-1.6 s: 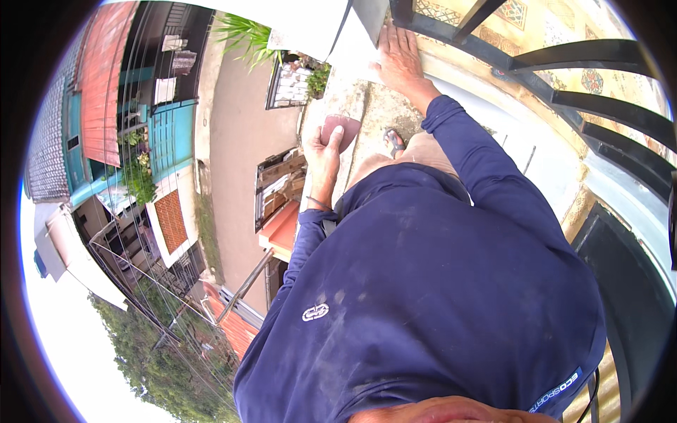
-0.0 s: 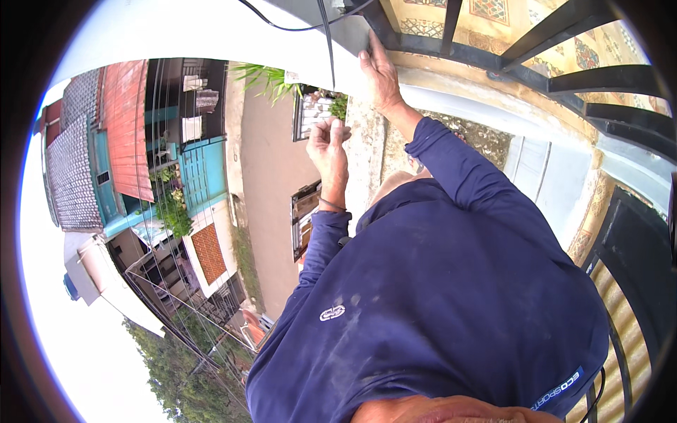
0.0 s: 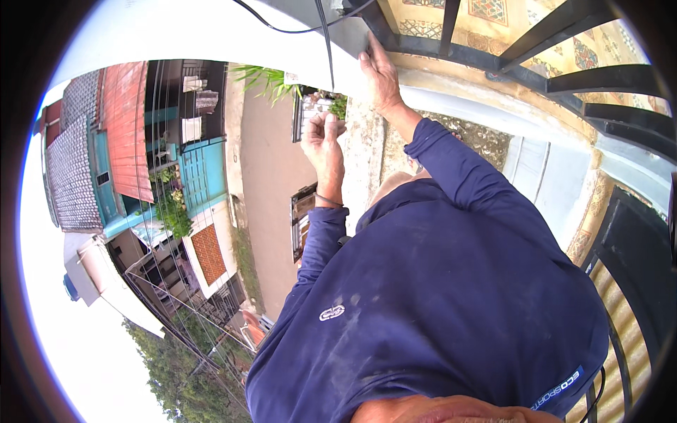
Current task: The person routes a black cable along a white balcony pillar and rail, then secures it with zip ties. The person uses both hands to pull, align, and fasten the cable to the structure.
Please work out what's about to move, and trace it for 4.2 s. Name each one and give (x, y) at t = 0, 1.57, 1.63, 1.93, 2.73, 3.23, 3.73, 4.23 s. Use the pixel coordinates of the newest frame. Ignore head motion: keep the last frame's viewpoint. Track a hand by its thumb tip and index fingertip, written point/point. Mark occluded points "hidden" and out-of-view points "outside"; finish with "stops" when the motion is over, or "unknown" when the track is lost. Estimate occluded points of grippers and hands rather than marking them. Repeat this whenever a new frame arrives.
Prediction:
maroon sandpaper piece: hidden (368, 39) (365, 38) (353, 32) (364, 37) (371, 38) (371, 42) (358, 42)
left hand: (332, 117)/(332, 116) (323, 47)/(227, 23) (324, 46)/(233, 21) (312, 38)/(246, 10) (297, 46)/(236, 21) (280, 37)/(227, 20) (340, 82)/(330, 56) (345, 84)/(335, 60)
right hand: (359, 52)/(369, 32) (354, 41)/(345, 31) (353, 41)/(345, 30) (352, 38)/(347, 25) (361, 41)/(353, 34) (357, 38)/(350, 33) (358, 41)/(354, 37) (362, 46)/(356, 31)

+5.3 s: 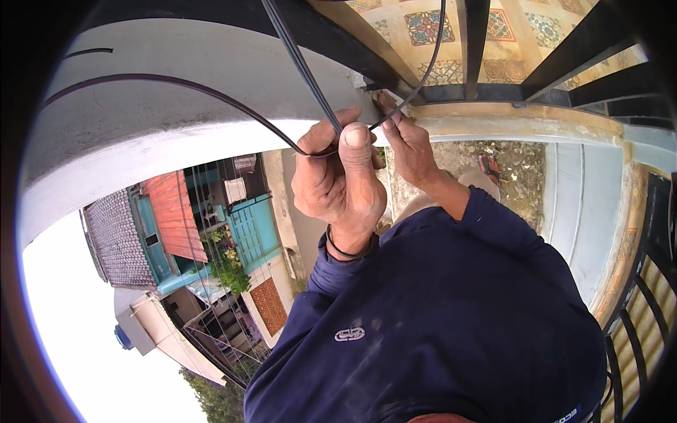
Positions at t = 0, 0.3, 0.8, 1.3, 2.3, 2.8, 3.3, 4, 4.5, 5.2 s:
maroon sandpaper piece: (383, 103) (383, 105) (391, 95) (398, 100) (371, 88) (376, 93) (388, 101) (384, 108) (388, 112) (391, 113)
thin black cable strands: (338, 143) (228, 147) (269, 116) (239, 128) (241, 126) (241, 127) (244, 128) (236, 134) (228, 137) (226, 137)
left hand: (359, 130)/(336, 116) (231, 145)/(224, 155) (283, 104)/(198, 157) (268, 126)/(255, 129) (258, 124)/(254, 121) (257, 127)/(253, 123) (261, 130)/(257, 126) (256, 133)/(249, 127) (251, 134)/(243, 130) (251, 134)/(239, 136)
right hand: (390, 116)/(383, 95) (389, 115)/(383, 96) (380, 107)/(373, 102) (386, 106)/(379, 97) (364, 102)/(358, 87) (369, 111)/(361, 89) (392, 109)/(383, 97) (393, 124)/(381, 112) (389, 134)/(382, 117) (395, 129)/(388, 115)

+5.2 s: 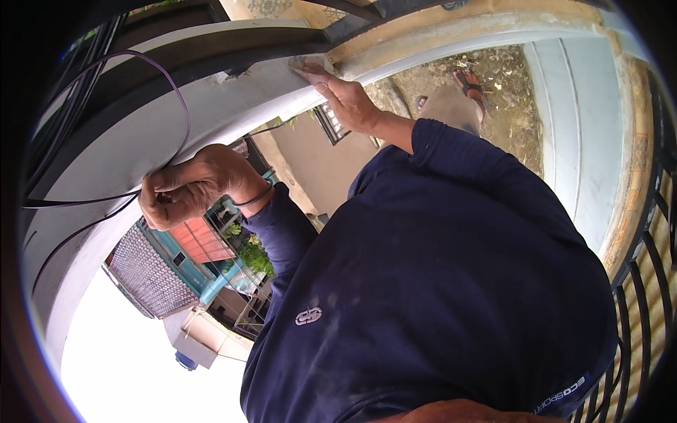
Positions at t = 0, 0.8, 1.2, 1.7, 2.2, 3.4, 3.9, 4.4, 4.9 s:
maroon sandpaper piece: (307, 69) (269, 77) (332, 95) (215, 92) (200, 59) (281, 111) (293, 124) (329, 133) (287, 65)
thin black cable strands: (140, 192) (143, 189) (153, 174) (153, 188) (146, 190) (153, 182) (158, 178) stops
left hand: (151, 182)/(145, 188) (155, 179)/(151, 178) (168, 153)/(158, 157) (176, 155)/(160, 174) (170, 159)/(155, 174) (174, 155)/(157, 172) (181, 146)/(164, 169) (185, 141)/(165, 162) (182, 147)/(165, 167)
right hand: (316, 83)/(306, 72) (290, 92)/(280, 76) (340, 90)/(332, 74) (245, 112)/(232, 105) (199, 91)/(204, 82) (279, 116)/(255, 86) (274, 117)/(226, 56) (322, 117)/(290, 80) (291, 85)/(288, 62)

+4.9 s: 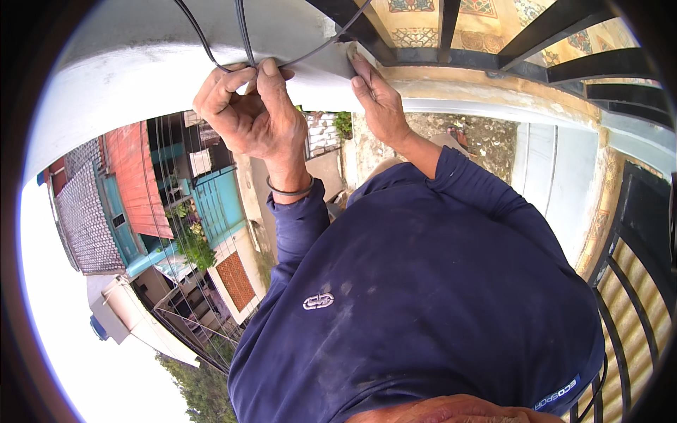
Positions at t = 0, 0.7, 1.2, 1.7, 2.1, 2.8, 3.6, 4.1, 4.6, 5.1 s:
maroon sandpaper piece: (357, 60) (421, 105) (435, 114) (448, 124) (432, 102) (368, 63) (344, 58) (352, 66) (360, 70) (376, 76)
thin black cable strands: (254, 67) (297, 64) stops
left hand: (271, 64)/(244, 70) (317, 73)/(290, 71) (413, 66)/(368, 58) (382, 42)/(370, 34) (403, 101)/(404, 94) (315, 125)/(307, 124) (307, 70)/(263, 78) (276, 88)/(257, 95) (297, 77)/(253, 99) (289, 79)/(258, 96)
right hand: (354, 77)/(355, 59) (421, 108)/(420, 108) (434, 132)/(430, 123) (453, 131)/(448, 122) (439, 95)/(433, 99) (363, 73)/(361, 62) (344, 61)/(339, 48) (342, 73)/(342, 48) (353, 79)/(348, 56) (364, 105)/(367, 79)

